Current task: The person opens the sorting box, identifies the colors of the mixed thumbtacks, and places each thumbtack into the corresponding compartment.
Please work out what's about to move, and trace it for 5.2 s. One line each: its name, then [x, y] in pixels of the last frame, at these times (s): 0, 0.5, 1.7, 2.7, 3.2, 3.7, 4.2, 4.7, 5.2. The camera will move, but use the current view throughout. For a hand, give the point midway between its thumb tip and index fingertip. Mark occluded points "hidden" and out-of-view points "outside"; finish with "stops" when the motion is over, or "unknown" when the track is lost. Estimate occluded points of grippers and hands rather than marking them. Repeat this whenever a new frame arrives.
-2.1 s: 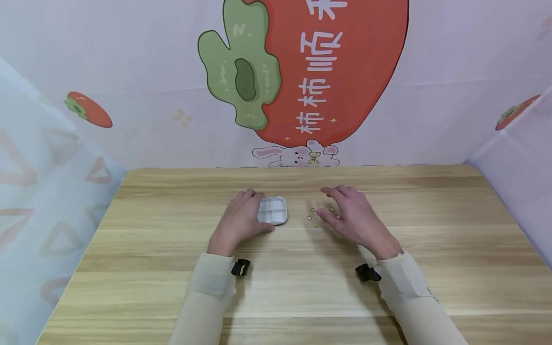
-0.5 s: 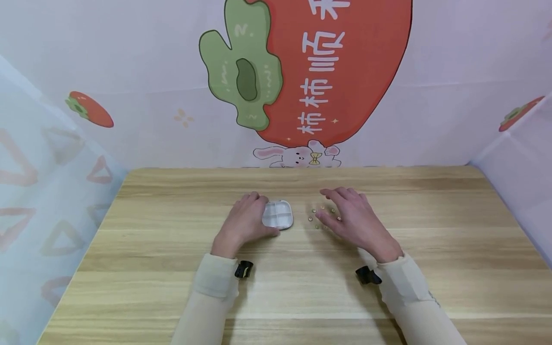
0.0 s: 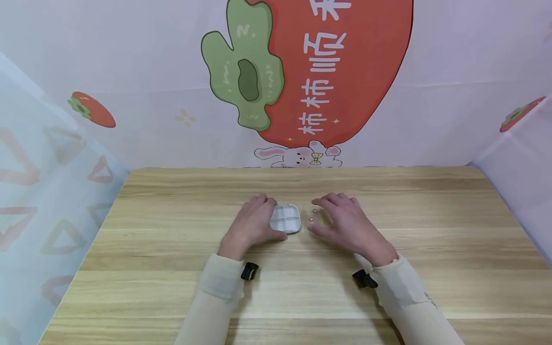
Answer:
white four-compartment box with clear hinged lid: [285, 218] [291, 223] [297, 232] stops
left hand: [277, 223] [282, 226] [288, 236] [286, 237] [285, 237] [285, 238] [286, 237] [282, 239] [283, 239]
right hand: [308, 217] [303, 226] [298, 236] [298, 237] [298, 234] stops

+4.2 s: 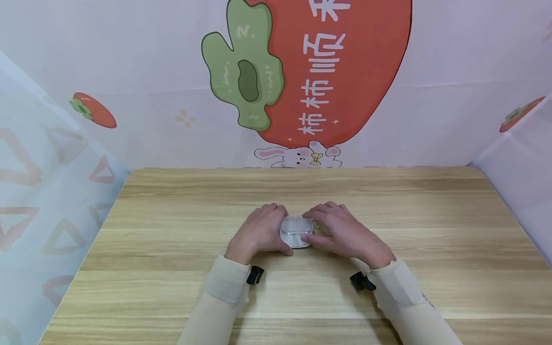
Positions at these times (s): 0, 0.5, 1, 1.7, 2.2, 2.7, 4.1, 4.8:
left hand: [286, 237] [282, 239] [282, 239] [282, 240] [282, 238] [284, 238] [278, 231] [276, 230]
right hand: [299, 232] [301, 234] [300, 233] [302, 223] [304, 222] [305, 218] [311, 213] [327, 207]

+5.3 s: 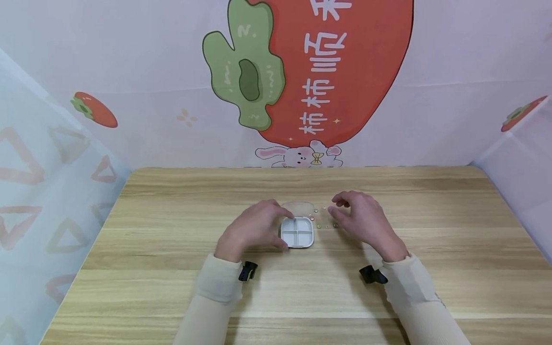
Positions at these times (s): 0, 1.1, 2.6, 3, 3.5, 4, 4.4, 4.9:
white four-compartment box with clear hinged lid: [297, 232] [297, 231] [288, 219] stops
left hand: [286, 236] [287, 235] [278, 222] stops
right hand: [328, 207] [325, 210] [324, 211] [324, 211] [324, 211] [326, 212] [324, 215] [320, 220]

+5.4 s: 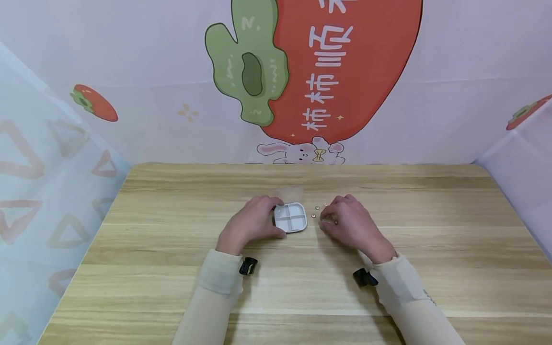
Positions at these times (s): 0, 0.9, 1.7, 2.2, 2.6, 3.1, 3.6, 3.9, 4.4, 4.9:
yellow thumbtack: [321, 224] hidden hidden hidden hidden [318, 216] [317, 212] [315, 213] [315, 212] [310, 215]
right hand: [318, 224] [317, 225] [318, 226] [318, 223] [318, 221] [316, 219] [315, 215] [313, 215] [312, 215] [308, 218]

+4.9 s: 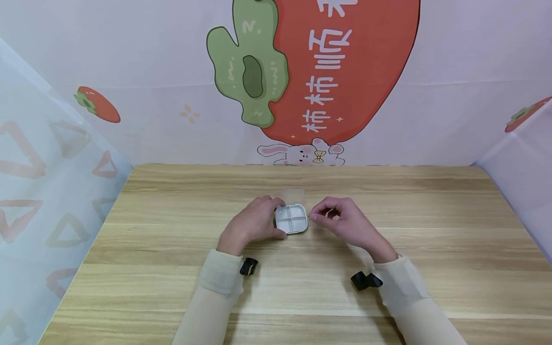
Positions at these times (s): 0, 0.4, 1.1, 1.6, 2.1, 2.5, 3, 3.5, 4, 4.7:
right hand: [308, 218] [304, 221] [302, 224] [302, 227] stops

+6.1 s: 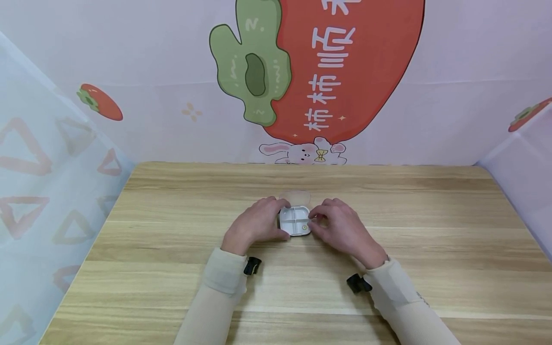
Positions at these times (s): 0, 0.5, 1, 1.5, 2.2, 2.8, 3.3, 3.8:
right hand: [306, 223] [312, 220] [314, 219] [323, 218] [329, 220] [329, 224] stops

